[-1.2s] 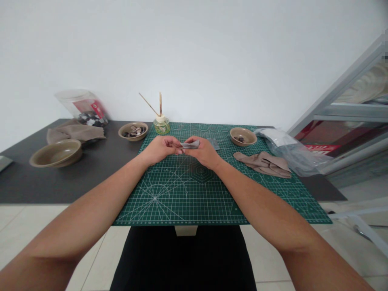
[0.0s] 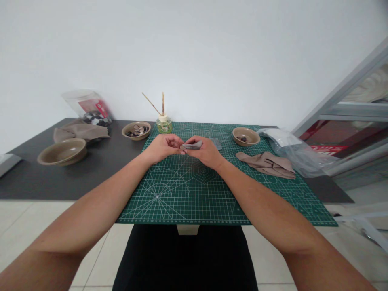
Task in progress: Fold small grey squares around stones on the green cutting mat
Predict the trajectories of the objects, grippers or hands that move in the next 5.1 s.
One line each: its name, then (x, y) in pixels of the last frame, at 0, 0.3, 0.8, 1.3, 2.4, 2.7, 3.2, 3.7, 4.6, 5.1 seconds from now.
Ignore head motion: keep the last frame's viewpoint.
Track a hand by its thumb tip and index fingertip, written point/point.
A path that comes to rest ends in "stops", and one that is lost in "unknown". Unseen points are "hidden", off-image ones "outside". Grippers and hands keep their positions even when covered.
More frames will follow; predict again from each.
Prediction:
grey sandpaper square: (193, 145) (194, 145) (195, 145) (196, 141) (182, 141) (183, 141) (182, 141) (181, 142) (183, 141) (185, 141)
small brown stone: (184, 150) (183, 149) (183, 148) (184, 143) hidden hidden hidden hidden (179, 140) (180, 137)
left hand: (185, 154)/(183, 146) (185, 154)/(184, 146) (185, 153)/(184, 145) (185, 152)/(185, 143) (181, 144)/(178, 143) (181, 144)/(177, 141) (182, 144)/(178, 142) (183, 145)/(178, 142) (183, 144)/(177, 140) (183, 140)/(177, 137)
right hand: (185, 151)/(185, 148) (185, 150)/(187, 149) (185, 150)/(187, 147) (190, 143)/(191, 142) (188, 147)/(177, 137) (190, 147)/(179, 135) (189, 147)/(178, 136) (187, 148)/(176, 137) (188, 146)/(178, 134) (190, 145)/(180, 133)

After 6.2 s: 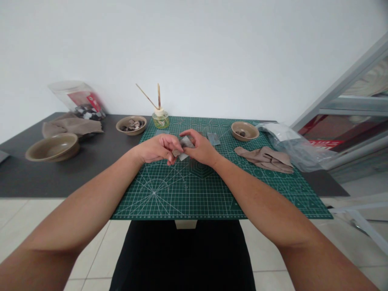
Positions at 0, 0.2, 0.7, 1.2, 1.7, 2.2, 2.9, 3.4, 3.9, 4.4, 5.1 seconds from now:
grey sandpaper square: (186, 146) (182, 157) (179, 160) (181, 161) (180, 157) stops
small brown stone: (176, 152) (175, 151) (177, 140) (182, 149) (182, 156) (180, 155) (182, 152) (183, 152) (182, 152) (182, 154) (186, 152)
left hand: (174, 159)/(179, 152) (173, 159)/(179, 151) (181, 147)/(176, 138) (183, 156)/(179, 148) (183, 165)/(180, 156) (179, 160)/(177, 154) stops
right hand: (183, 149)/(180, 136) (181, 159)/(175, 147) (180, 156)/(177, 146) (181, 152)/(181, 148) (184, 162)/(182, 157) (181, 160)/(181, 156) (180, 157)/(182, 156) (182, 158)/(184, 155) (183, 159)/(183, 156) (182, 160)/(183, 157) (184, 158)/(186, 155)

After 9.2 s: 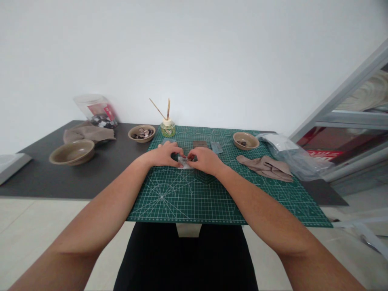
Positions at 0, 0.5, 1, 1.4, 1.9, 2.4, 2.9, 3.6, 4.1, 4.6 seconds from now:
grey sandpaper square: (184, 162) (184, 163) (182, 161) (181, 161) (182, 162) (186, 161) (183, 147) stops
small brown stone: (188, 159) (187, 163) (184, 163) (182, 163) (185, 161) (204, 136) (207, 134) (197, 142) (189, 160) (189, 166)
left hand: (182, 167)/(183, 159) (182, 168)/(183, 159) (183, 169)/(182, 159) (184, 169)/(182, 159) (183, 169)/(182, 160) (183, 168)/(185, 156) (180, 148)/(177, 146) (183, 150)/(183, 143) (174, 148)/(168, 139) (171, 150)/(167, 133)
right hand: (188, 162)/(188, 161) (187, 166)/(186, 164) (185, 167)/(184, 165) (182, 167)/(182, 164) (185, 165)/(185, 162) (203, 138)/(203, 134) (206, 134)/(206, 132) (196, 144)/(196, 140) (191, 164)/(188, 160) (189, 171)/(189, 165)

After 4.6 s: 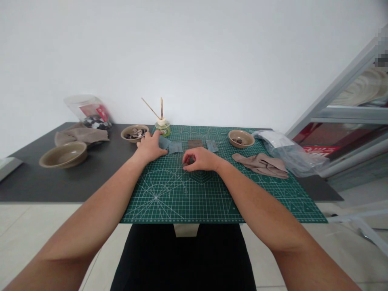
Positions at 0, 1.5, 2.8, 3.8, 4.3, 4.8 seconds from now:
small brown stone: (184, 166) (184, 164) (181, 148) (175, 142) stops
grey sandpaper square: (164, 143) (179, 146) (188, 143) (179, 140) stops
left hand: (166, 150)/(161, 133) (177, 147)/(175, 146) (182, 154)/(180, 149) (178, 146)/(175, 145) stops
right hand: (184, 170)/(184, 165) (179, 153)/(181, 151) (190, 148)/(185, 145) (184, 148)/(171, 137) stops

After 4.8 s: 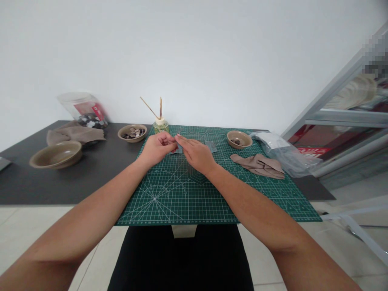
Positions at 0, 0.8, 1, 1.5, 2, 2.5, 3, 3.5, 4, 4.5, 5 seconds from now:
grey sandpaper square: (179, 141) (177, 142) (180, 142) (178, 142) (178, 143) (181, 140) (180, 142) (186, 142) (186, 144) stops
left hand: (178, 146)/(174, 144) (177, 148)/(174, 145) (178, 145)/(172, 141) (178, 145)/(172, 141) (179, 146)/(175, 144) (178, 143)/(173, 140) (181, 145)/(174, 143) (178, 142)/(173, 139) (182, 150)/(177, 143) stops
right hand: (184, 148)/(172, 138) (184, 150)/(170, 138) (185, 148)/(173, 137) (184, 148)/(172, 137) (183, 149)/(171, 137) (186, 147)/(176, 135) (186, 148)/(176, 138) (187, 145)/(178, 137) (183, 146)/(179, 143) (181, 149)/(180, 147) (180, 149)/(180, 146)

